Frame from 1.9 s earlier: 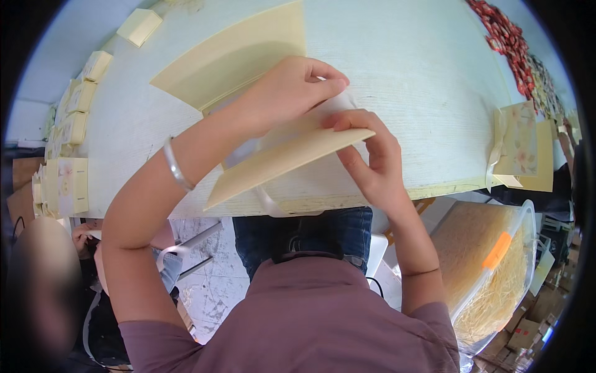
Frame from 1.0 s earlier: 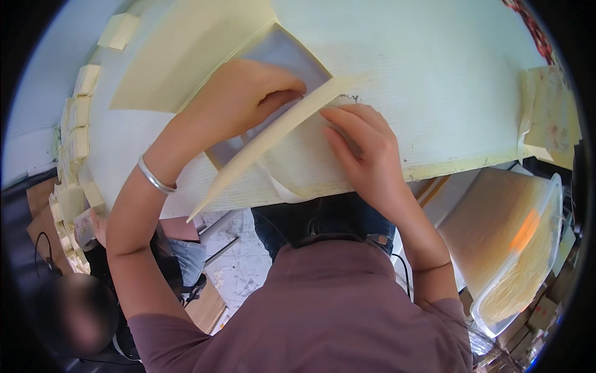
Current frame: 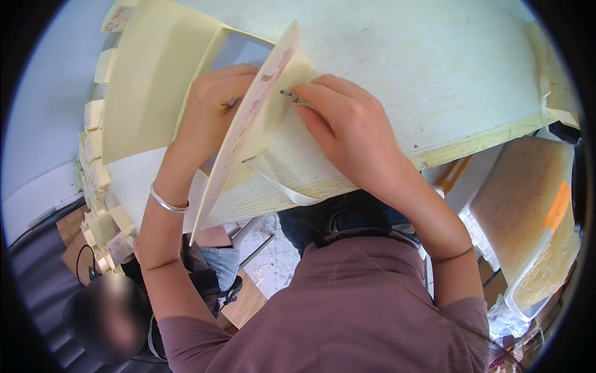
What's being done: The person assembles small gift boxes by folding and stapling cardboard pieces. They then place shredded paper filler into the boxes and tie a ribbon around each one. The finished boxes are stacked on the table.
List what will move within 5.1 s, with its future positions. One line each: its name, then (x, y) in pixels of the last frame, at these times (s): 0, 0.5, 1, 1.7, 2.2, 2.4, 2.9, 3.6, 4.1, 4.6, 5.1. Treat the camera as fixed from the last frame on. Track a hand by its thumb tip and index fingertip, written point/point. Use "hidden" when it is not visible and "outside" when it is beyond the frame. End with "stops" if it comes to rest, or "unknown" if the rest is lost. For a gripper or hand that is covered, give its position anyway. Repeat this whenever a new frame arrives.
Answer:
cream floral gift box: (233, 107) (227, 106) (223, 104) (228, 102) (230, 103) (229, 101) (235, 105) (260, 100) (268, 92) (253, 89) (236, 90)
cream satin ribbon: (284, 189) (285, 189) (285, 189) (283, 178) (283, 176) (284, 177) (287, 180) (284, 75) (294, 126) (319, 191) (303, 176)
left hand: (260, 97)/(269, 82) (259, 92)/(258, 75) (258, 88)/(259, 71) (267, 81)/(276, 28) (272, 73)/(261, 25) (270, 71)/(261, 33) (263, 78)/(252, 42) (284, 67)/(276, 42) (286, 49)/(276, 30) (274, 57)/(263, 30) (258, 59)/(250, 34)
right hand: (307, 111)/(300, 92) (309, 105)/(315, 106) (302, 102)/(298, 86) (295, 91)/(298, 85) (304, 84)/(305, 80) (295, 78)/(292, 69) (300, 88)/(296, 80) (308, 78)/(303, 68) (320, 79)/(309, 64) (306, 65)/(301, 57) (282, 56)/(296, 58)

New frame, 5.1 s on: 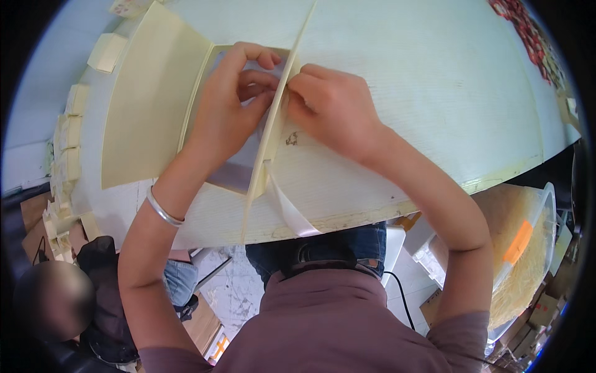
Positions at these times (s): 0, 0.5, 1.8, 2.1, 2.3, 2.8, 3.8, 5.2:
cream floral gift box: (237, 117) (239, 117) (228, 109) (234, 113) (233, 129) (276, 180) (222, 188) (266, 179)
cream satin ribbon: (292, 213) (292, 209) (284, 200) (291, 204) (294, 211) (274, 223) (243, 136) (251, 217)
left hand: (267, 92)/(268, 66) (283, 89)/(280, 68) (273, 74)/(265, 60) (277, 76)/(275, 70) (281, 99)/(276, 86) (290, 149)/(297, 134) (233, 132)/(206, 38) (273, 151)/(269, 149)
right hand: (292, 96)/(303, 100) (306, 93)/(302, 91) (302, 77)/(301, 80) (306, 83)/(305, 86) (305, 101)/(303, 102) (360, 154)/(346, 116) (265, 116)/(240, 105) (337, 180)/(380, 158)

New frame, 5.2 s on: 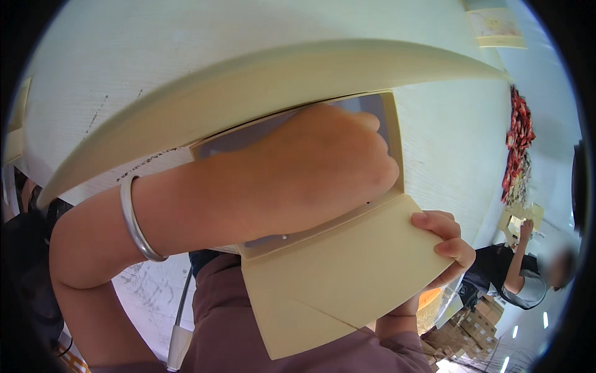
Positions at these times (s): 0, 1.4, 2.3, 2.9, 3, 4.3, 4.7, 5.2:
cream floral gift box: (307, 196) (297, 162) (269, 83) (273, 87) (272, 85) hidden hidden hidden
cream satin ribbon: (284, 237) (263, 193) (249, 205) (277, 210) (278, 210) (71, 142) stops
left hand: (345, 180)/(344, 177) (353, 166)/(368, 162) (286, 122)/(284, 106) (271, 103)/(273, 87) (271, 100)/(273, 85) unknown
right hand: (411, 251)/(437, 246) (347, 199)/(356, 182) (400, 253)/(404, 241) (357, 272)/(343, 277) (362, 274)/(346, 278) (212, 112)/(225, 68) unknown

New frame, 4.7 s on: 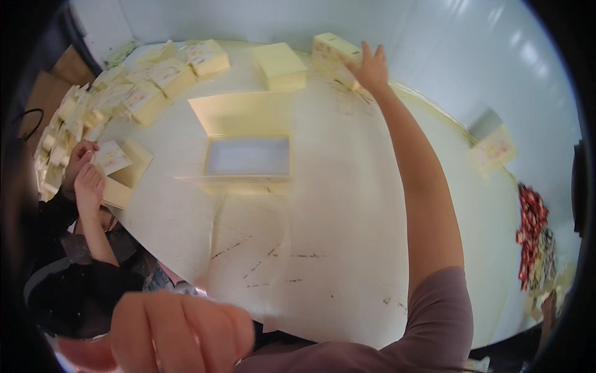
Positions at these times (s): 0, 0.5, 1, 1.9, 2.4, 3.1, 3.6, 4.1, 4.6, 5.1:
cream floral gift box: (336, 60) (404, 163) (411, 321) (410, 320) (396, 298) (381, 273) (381, 273) (381, 273) (381, 273) (375, 274)
cream satin ribbon: hidden hidden hidden (392, 290) (423, 289) outside (374, 371) (355, 346) (367, 312) (366, 311)
right hand: (351, 65)/(366, 43) (432, 158)/(418, 153) (415, 311)/(423, 285) (435, 318)/(452, 296) (446, 303)/(437, 293) outside (404, 364)/(410, 353) (359, 364)/(376, 349) (374, 320)/(372, 320) (374, 321)/(371, 323)

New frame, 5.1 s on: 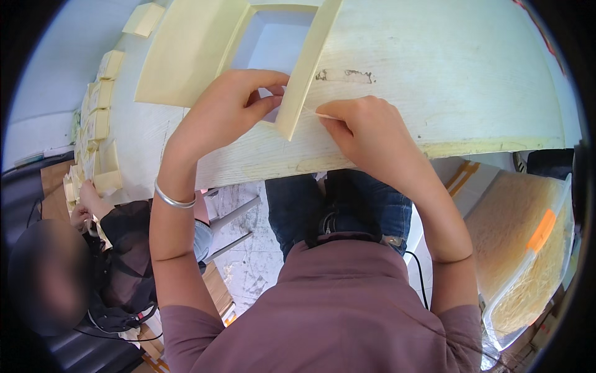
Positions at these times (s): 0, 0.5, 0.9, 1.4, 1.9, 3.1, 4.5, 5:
cream floral gift box: (268, 61) (265, 64) (268, 68) (267, 71) (265, 70) (264, 82) (284, 95) (267, 88)
cream satin ribbon: (321, 115) (313, 116) (312, 120) (316, 122) (302, 118) (279, 162) (271, 129) (250, 111)
left hand: (273, 102)/(280, 90) (269, 108)/(283, 89) (268, 115)/(287, 95) (266, 117)/(286, 99) (267, 113)/(277, 104) (280, 74)/(284, 72) (286, 85)/(293, 81) (289, 54)/(295, 47)
right hand: (330, 119)/(337, 128) (328, 119)/(333, 125) (333, 124)/(336, 130) (335, 125)/(336, 129) (302, 122)/(312, 126) (350, 75)/(339, 55) (338, 91)/(332, 77) (318, 62)/(309, 53)

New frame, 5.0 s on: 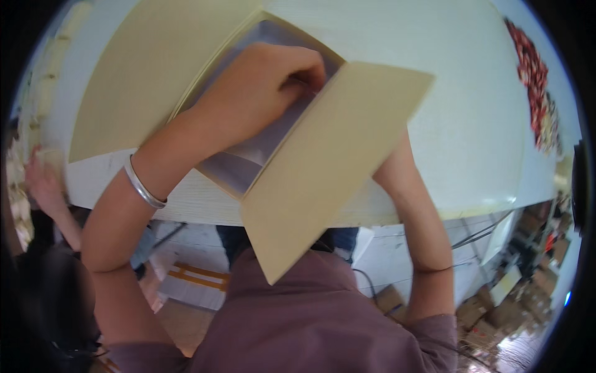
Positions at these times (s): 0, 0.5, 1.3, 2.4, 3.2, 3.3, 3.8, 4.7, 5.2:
cream floral gift box: (261, 117) (243, 104) (180, 76) (82, 68) stops
cream satin ribbon: (247, 157) (299, 214) (318, 188) (60, 201) stops
cream floral gift box: outside outside outside outside (383, 138) (358, 141) (382, 125) (428, 155) (428, 155)
cream satin ribbon: hidden hidden hidden hidden hidden hidden (375, 110) hidden outside
left hand: (302, 87)/(312, 80) (302, 93)/(309, 71) (201, 10)/(234, 25) (128, 118)/(108, 76) (360, 109)/(362, 83) (341, 93)/(344, 80) (290, 110)/(302, 84) (388, 185)/(315, 48) outside
right hand: (336, 112)/(329, 97) (316, 118)/(319, 115) (363, 286)/(359, 278) unknown

